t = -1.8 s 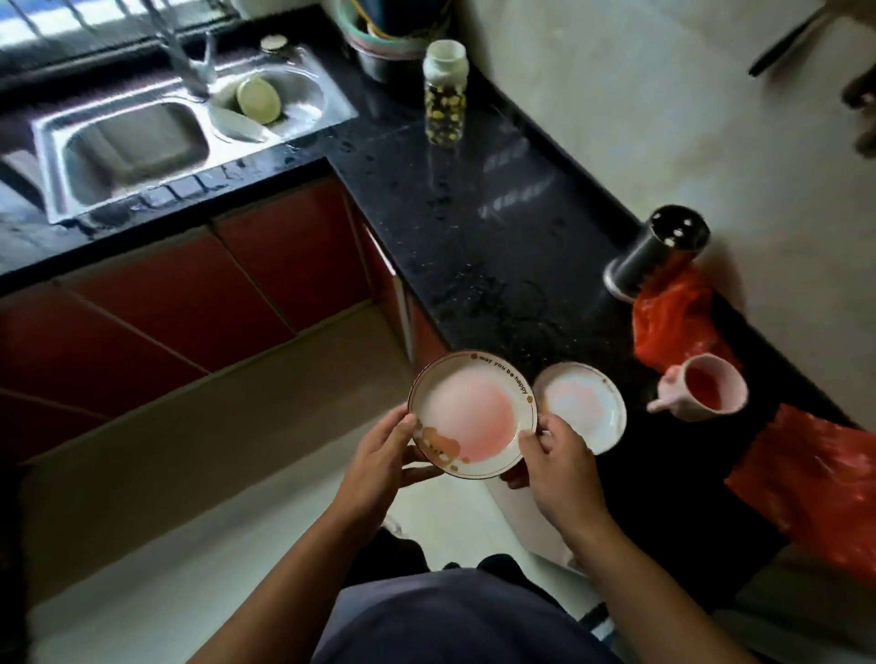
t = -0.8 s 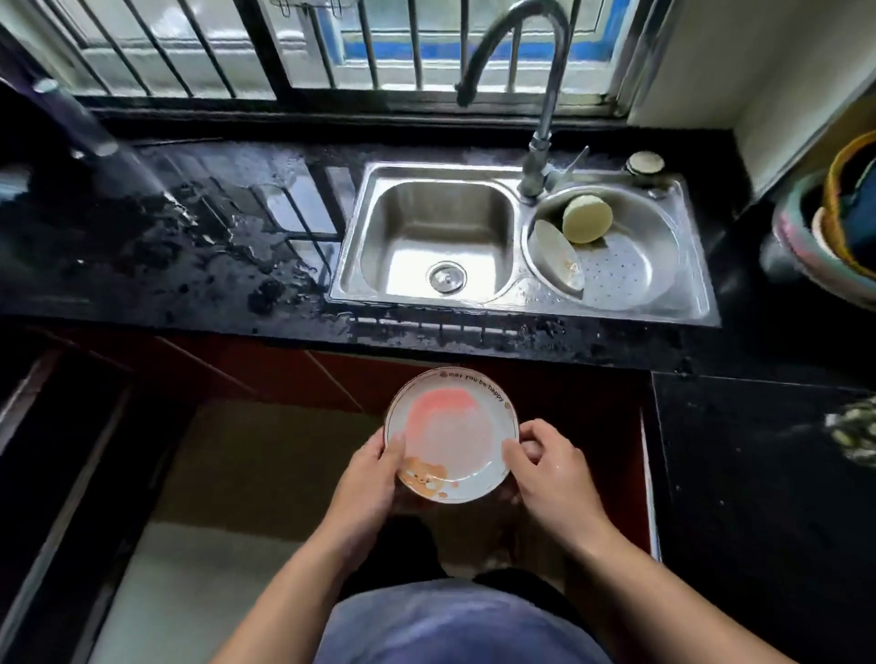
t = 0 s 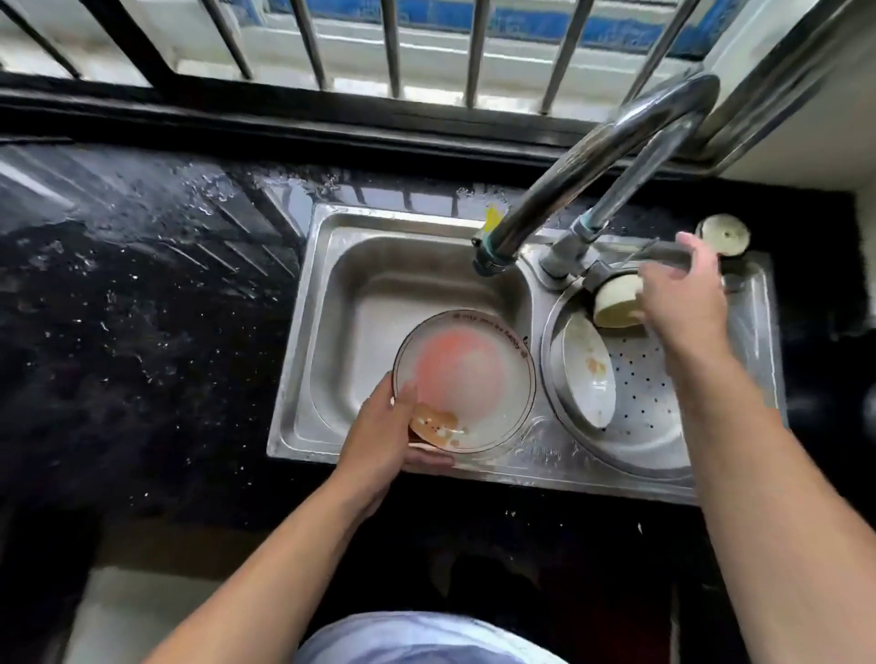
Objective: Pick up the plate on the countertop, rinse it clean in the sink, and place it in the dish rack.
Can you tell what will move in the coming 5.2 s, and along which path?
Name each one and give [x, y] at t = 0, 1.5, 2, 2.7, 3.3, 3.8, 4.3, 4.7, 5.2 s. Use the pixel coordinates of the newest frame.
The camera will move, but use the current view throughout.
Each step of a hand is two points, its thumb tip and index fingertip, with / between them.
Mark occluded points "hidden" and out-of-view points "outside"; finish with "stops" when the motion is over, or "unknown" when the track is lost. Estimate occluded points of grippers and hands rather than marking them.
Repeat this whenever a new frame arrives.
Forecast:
small white plate with bear print: [464, 382] [437, 318] [435, 329] [425, 342] [434, 344] [430, 343] [446, 335] [439, 341] [481, 337]
left hand: [411, 378]/[428, 381] [399, 341]/[408, 346] [404, 354]/[409, 351] [395, 370]/[401, 365] [407, 377]/[411, 364] [403, 371]/[406, 353] [419, 372]/[436, 375] [410, 373]/[423, 367] [431, 341]/[466, 306]
right hand: [647, 268]/[669, 236] [415, 354]/[413, 347] [423, 348]/[428, 366] [435, 384]/[438, 395] [419, 358]/[423, 363] [444, 385]/[422, 375] [606, 280]/[641, 257] [616, 290]/[643, 251] [507, 350]/[509, 316]

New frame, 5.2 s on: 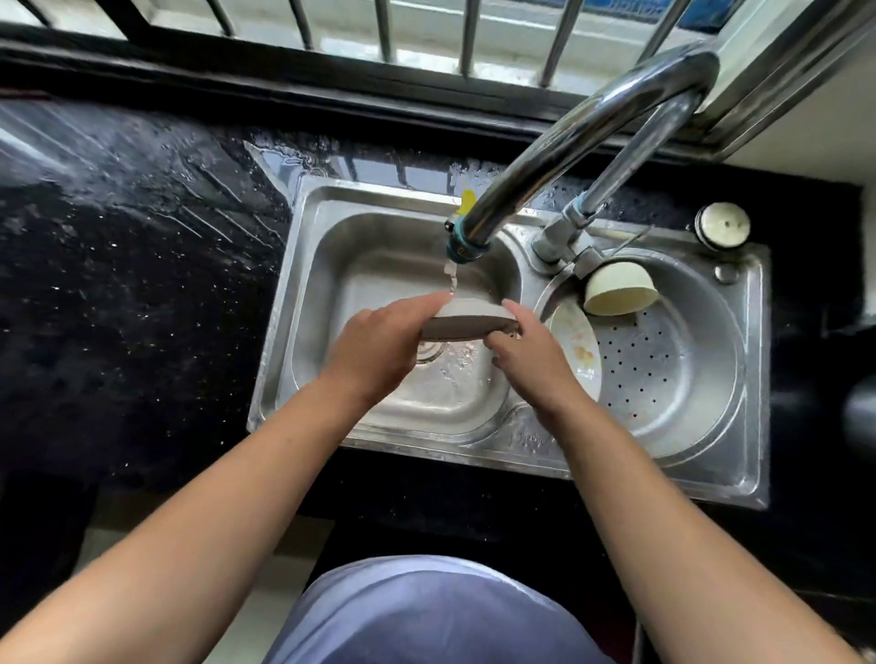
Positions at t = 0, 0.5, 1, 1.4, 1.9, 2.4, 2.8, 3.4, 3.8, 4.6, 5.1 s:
small white plate with bear print: [463, 322] [438, 307] [437, 337] [517, 387] [686, 422] [644, 419] [619, 424] [598, 420] [605, 413] [631, 421] [631, 416]
left hand: [411, 324]/[448, 289] [416, 327]/[430, 323] [401, 382]/[413, 380] [472, 391]/[478, 394] [628, 456]/[628, 440] [584, 492]/[588, 440] [585, 490]/[592, 439] [583, 490]/[587, 441] [583, 490]/[589, 440] [455, 521]/[484, 481] [574, 449]/[588, 434]
right hand: [488, 335]/[494, 300] [455, 310]/[475, 252] [473, 364]/[471, 286] [564, 386]/[564, 359] [746, 428]/[745, 404] [681, 413]/[695, 400] [655, 428]/[654, 434] [641, 435]/[637, 420] [638, 426]/[649, 411] [646, 447]/[654, 440] [654, 451]/[652, 442]

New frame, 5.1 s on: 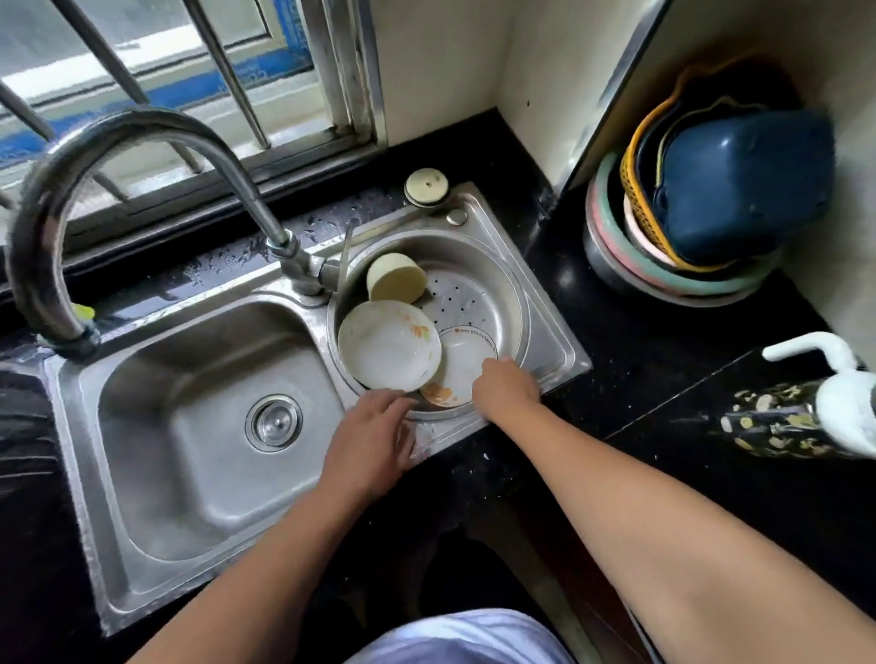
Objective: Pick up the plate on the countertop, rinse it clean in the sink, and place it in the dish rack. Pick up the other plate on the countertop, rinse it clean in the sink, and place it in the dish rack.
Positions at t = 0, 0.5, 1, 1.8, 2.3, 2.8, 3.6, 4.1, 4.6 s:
left hand: [405, 426]/[412, 406] [419, 385]/[411, 377] [419, 402]/[425, 384] unknown
right hand: [488, 381]/[490, 374] [484, 365]/[492, 356] [492, 378]/[496, 363] outside outside outside outside outside outside

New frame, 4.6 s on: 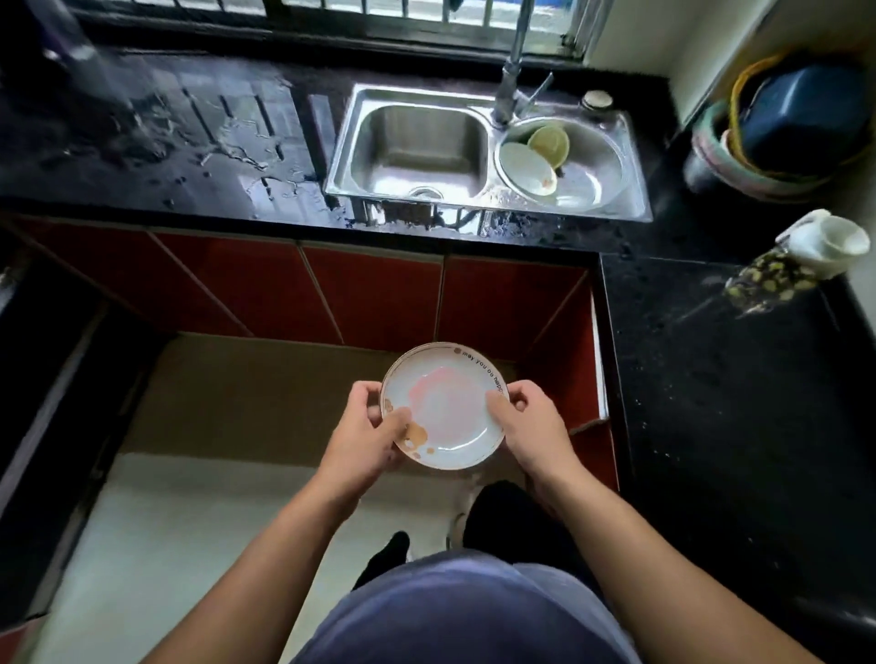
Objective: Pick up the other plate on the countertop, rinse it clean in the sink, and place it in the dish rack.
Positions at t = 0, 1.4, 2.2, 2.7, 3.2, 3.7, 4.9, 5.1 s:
small white plate with bear print: [445, 405] [434, 98] [442, 100] [438, 111] [424, 98] [430, 111] [431, 125] [426, 122]
left hand: [404, 411]/[397, 397] [414, 68]/[405, 96] [421, 88]/[423, 94] [415, 86]/[406, 114] [402, 100]/[410, 99] [405, 102]/[397, 123] [410, 116]/[413, 123] [404, 119]/[402, 135]
right hand: [491, 393]/[492, 403] [535, 64]/[530, 80] [542, 88]/[536, 105] [481, 101]/[480, 104] [446, 89]/[443, 76] [420, 115]/[410, 105] [430, 132]/[431, 135] [422, 125]/[409, 130]

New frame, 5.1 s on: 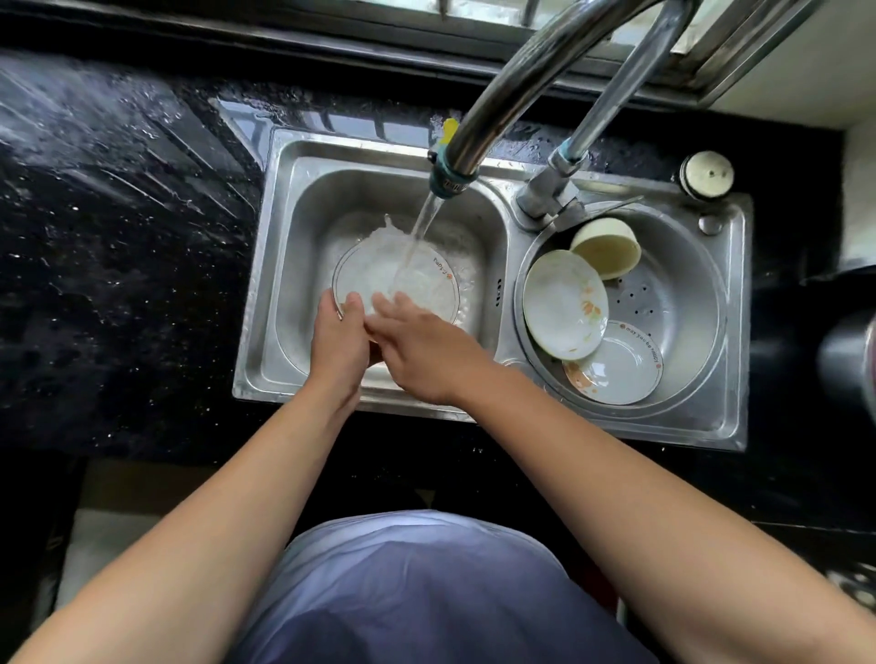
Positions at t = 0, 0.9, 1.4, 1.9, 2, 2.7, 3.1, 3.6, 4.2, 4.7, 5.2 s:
small white plate with bear print: [397, 289] [404, 275] [415, 266] [418, 276] [425, 279] [403, 229] [417, 238] [407, 262] [430, 304] [689, 310] [682, 296]
left hand: [355, 293]/[355, 294] [381, 312]/[372, 274] [395, 303]/[388, 268] [390, 301]/[390, 298] [395, 305]/[403, 309] [350, 213]/[408, 241] [386, 257]/[416, 253] [394, 244]/[406, 233] [399, 297]/[413, 291] [575, 364]/[580, 370] [569, 444]/[577, 392]
right hand: [385, 336]/[364, 321] [601, 197]/[608, 191] [600, 202]/[625, 177] [592, 222]/[627, 188] [595, 198]/[623, 160] [413, 271]/[403, 268] [420, 234]/[407, 221] [399, 239]/[388, 212] [443, 330]/[447, 277] [734, 306]/[728, 318] [722, 284]/[721, 269]

